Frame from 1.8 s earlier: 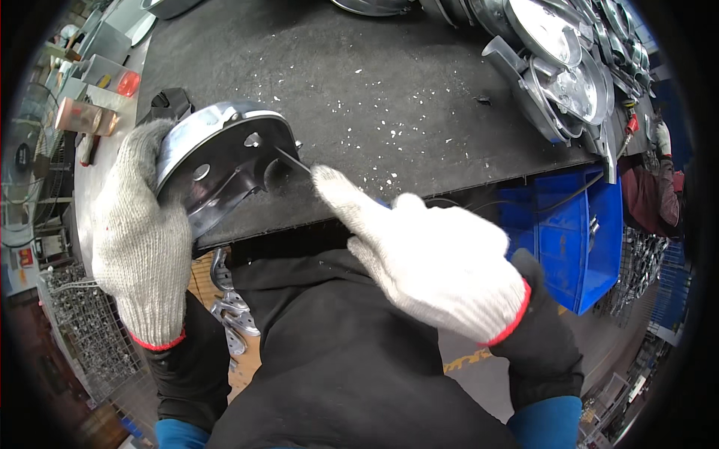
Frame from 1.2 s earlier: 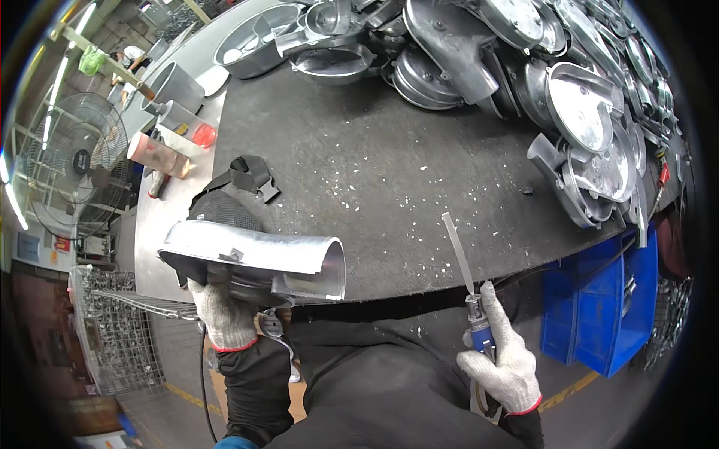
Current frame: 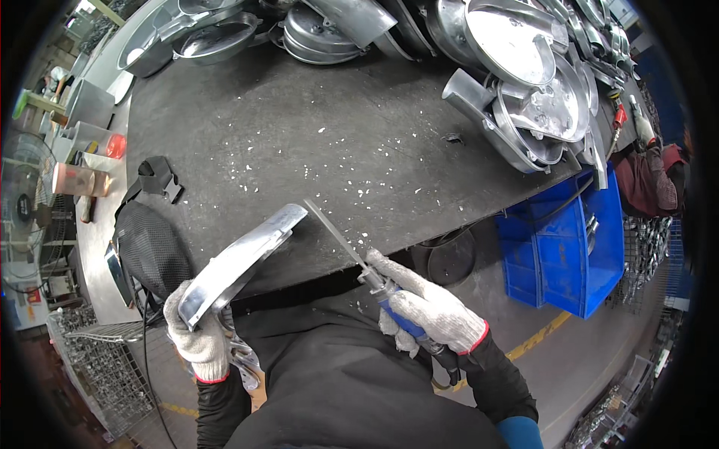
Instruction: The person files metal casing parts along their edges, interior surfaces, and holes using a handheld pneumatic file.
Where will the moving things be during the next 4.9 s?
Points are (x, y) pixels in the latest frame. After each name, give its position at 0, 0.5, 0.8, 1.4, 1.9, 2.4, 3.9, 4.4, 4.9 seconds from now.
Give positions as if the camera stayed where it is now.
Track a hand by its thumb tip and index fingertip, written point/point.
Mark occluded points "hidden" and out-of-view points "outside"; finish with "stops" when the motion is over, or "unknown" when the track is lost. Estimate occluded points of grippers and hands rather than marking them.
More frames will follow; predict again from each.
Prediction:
pneumatic file with blue grip: (373, 281) (363, 285) (366, 283) (362, 285) (343, 303) (342, 301) (370, 292) (366, 293) (337, 336)
left hand: (201, 305)/(183, 291) (183, 315)/(166, 294) (183, 318)/(172, 297) (179, 314)/(168, 294) (186, 313)/(164, 294) (182, 306)/(175, 290) (203, 301)/(181, 281) (208, 306)/(194, 280) (208, 307)/(199, 276)
right hand: (390, 298)/(378, 259) (385, 303)/(365, 266) (387, 297)/(369, 262) (381, 314)/(365, 268) (379, 306)/(338, 284) (379, 298)/(332, 284) (389, 313)/(373, 255) (382, 316)/(364, 269) (369, 384)/(343, 313)

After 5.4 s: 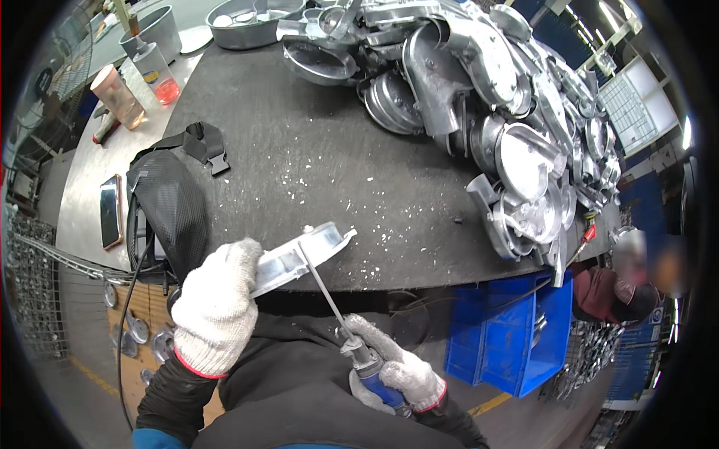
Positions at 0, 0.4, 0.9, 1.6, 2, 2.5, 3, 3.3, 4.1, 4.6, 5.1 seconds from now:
pneumatic file with blue grip: (356, 348) (398, 310) (399, 339) (420, 313) (425, 290) (446, 291) (393, 305) (374, 303) (382, 308) (431, 290) (392, 316)
metal casing with spout: (294, 257) (321, 238) (330, 237) (334, 229) (366, 212) (363, 213) (274, 241) (274, 243) (302, 239) (320, 232) (337, 229)
left hand: (231, 281)/(250, 244) (267, 253)/(275, 237) (286, 247)/(281, 232) (287, 242)/(286, 225) (340, 244)/(341, 185) (267, 222)/(292, 206) (219, 259)/(227, 243) (216, 259)/(223, 243) (230, 257)/(249, 233) (245, 258)/(262, 233) (254, 262)/(280, 241)
right hand: (387, 374)/(346, 322) (398, 356)/(407, 297) (412, 373)/(415, 306) (418, 360)/(432, 297) (411, 349)/(434, 269) (431, 323)/(456, 277) (396, 341)/(400, 283) (390, 344)/(378, 288) (392, 352)/(393, 283) (428, 325)/(440, 265) (401, 358)/(403, 293)

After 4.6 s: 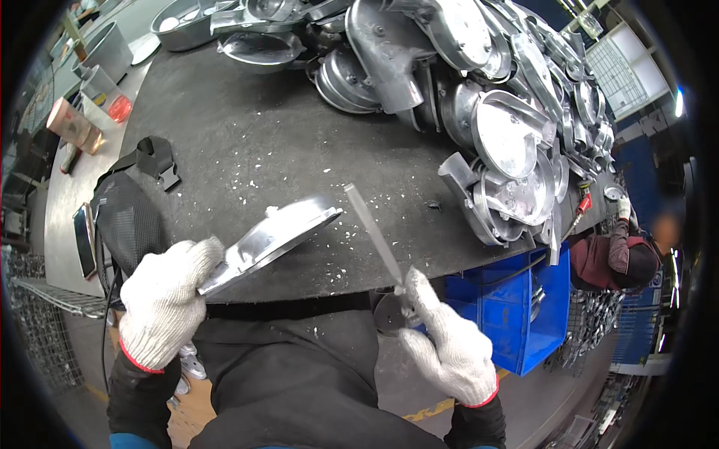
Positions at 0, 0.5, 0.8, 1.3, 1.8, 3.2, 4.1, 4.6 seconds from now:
pneumatic file with blue grip: (403, 295) (360, 328) (341, 323) (348, 306) (353, 323) (329, 351) (304, 376) (301, 381)
metal casing with spout: (273, 241) (286, 240) (292, 235) (285, 230) (291, 239) (277, 252) stops
left hand: (200, 279)/(211, 252) (206, 284)/(227, 260) (209, 281)/(229, 259) (213, 271)/(224, 257) (203, 289)/(226, 259) (207, 291)/(219, 265) (210, 297)/(211, 274) (205, 300)/(212, 268)
right hand: (404, 333)/(411, 268) (374, 371)/(369, 304) (349, 371)/(347, 310) (370, 357)/(355, 310) (365, 371)/(355, 307) (346, 386)/(330, 325) (320, 407)/(296, 347) (318, 409)/(295, 351)

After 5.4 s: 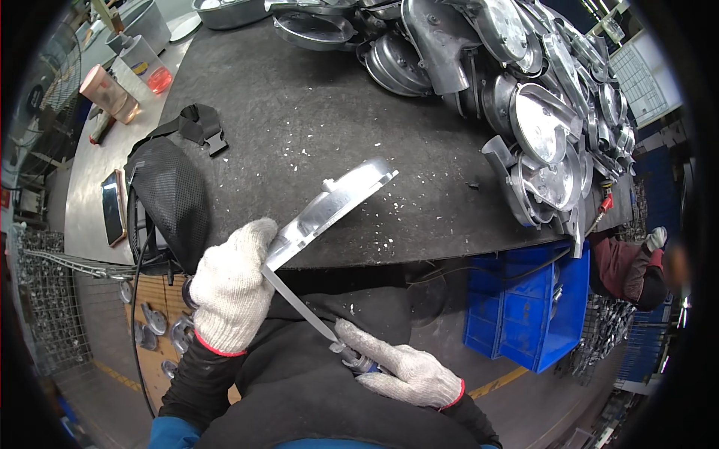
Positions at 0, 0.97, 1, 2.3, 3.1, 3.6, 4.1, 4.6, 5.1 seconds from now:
pneumatic file with blue grip: (344, 350) (411, 304) (418, 296) (412, 202) (420, 278) (405, 319) (411, 316) (400, 307) (397, 282)
metal casing with spout: (329, 210) (298, 253) (293, 264) hidden hidden hidden hidden hidden hidden
metal casing with spout: (316, 28) (316, 28) (316, 28) (323, 36) (306, 229) (307, 222) (306, 221) (307, 215) (301, 213)
left hand: (262, 257)/(269, 227) (249, 289)/(241, 269) (242, 298)/(236, 279) (317, 59)/(321, 56) (289, 284)/(294, 254) (272, 273)/(265, 235) (291, 282)/(257, 238) (286, 275)/(259, 235) (289, 274)/(265, 238)
right hand: (359, 379)/(343, 319) (409, 363)/(414, 280) (412, 353)/(423, 272) (402, 236)/(431, 191) (418, 311)/(438, 270) (413, 351)/(416, 308) (418, 345)/(416, 303) (409, 340)/(404, 293) (425, 315)/(406, 269)

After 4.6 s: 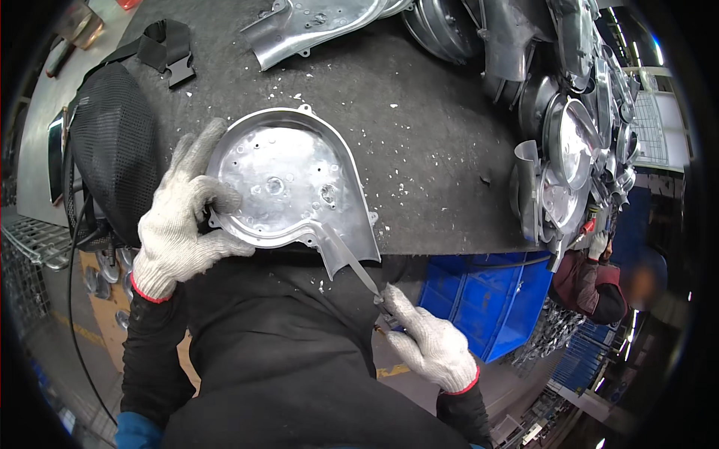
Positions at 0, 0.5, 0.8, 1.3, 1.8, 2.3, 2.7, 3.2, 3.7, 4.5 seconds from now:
pneumatic file with blue grip: (381, 301) (385, 277) (391, 293) (379, 285) (375, 284) (363, 246) (370, 248) (369, 274) (372, 277) (341, 237)
metal casing with spout: (289, 183) (283, 182) (288, 183) (286, 186) (288, 190) (283, 187) (283, 189) (283, 187) (287, 189) (270, 183)
left hand: (252, 254)/(222, 201) (257, 255)/(230, 206) (256, 258)/(230, 208) (257, 267)/(230, 215) (256, 262)/(229, 216) (254, 261)/(228, 212) (255, 265)/(232, 213) (253, 261)/(230, 210) (255, 259)/(234, 210) (258, 255)/(239, 144)
right hand: (386, 338)/(389, 286) (412, 319)/(398, 264) (401, 329)/(394, 273) (379, 327)/(395, 267) (370, 318)/(388, 258) (369, 287)/(373, 222) (372, 287)/(380, 223) (378, 317)/(380, 253) (377, 317)/(378, 252) (358, 286)/(353, 215)

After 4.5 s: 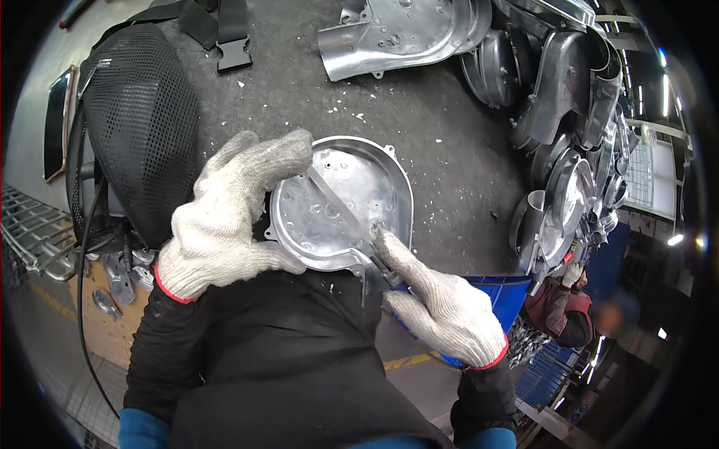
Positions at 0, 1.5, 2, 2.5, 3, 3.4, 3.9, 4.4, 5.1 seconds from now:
pneumatic file with blue grip: (381, 258) (387, 256) (398, 290) (402, 290) (394, 287) (402, 287) (403, 276) (416, 267) (424, 325)
metal casing with spout: (342, 208) (356, 208) (358, 209) (359, 208) (357, 206) (364, 204) (366, 205) (362, 209) (441, 154)
left hand: (300, 268)/(301, 154) (305, 265)/(327, 138) (298, 251)/(328, 138) (301, 257)/(331, 144) (300, 248)/(328, 142) (306, 250)/(339, 143) (301, 248)/(337, 142) (298, 244)/(332, 141) (389, 137)/(429, 104)
right hand: (394, 304)/(393, 238) (400, 301)/(394, 240) (407, 322)/(404, 267) (409, 326)/(410, 269) (404, 320)/(405, 264) (412, 313)/(405, 260) (416, 316)/(405, 264) (417, 321)/(428, 254) (410, 355)/(443, 308)

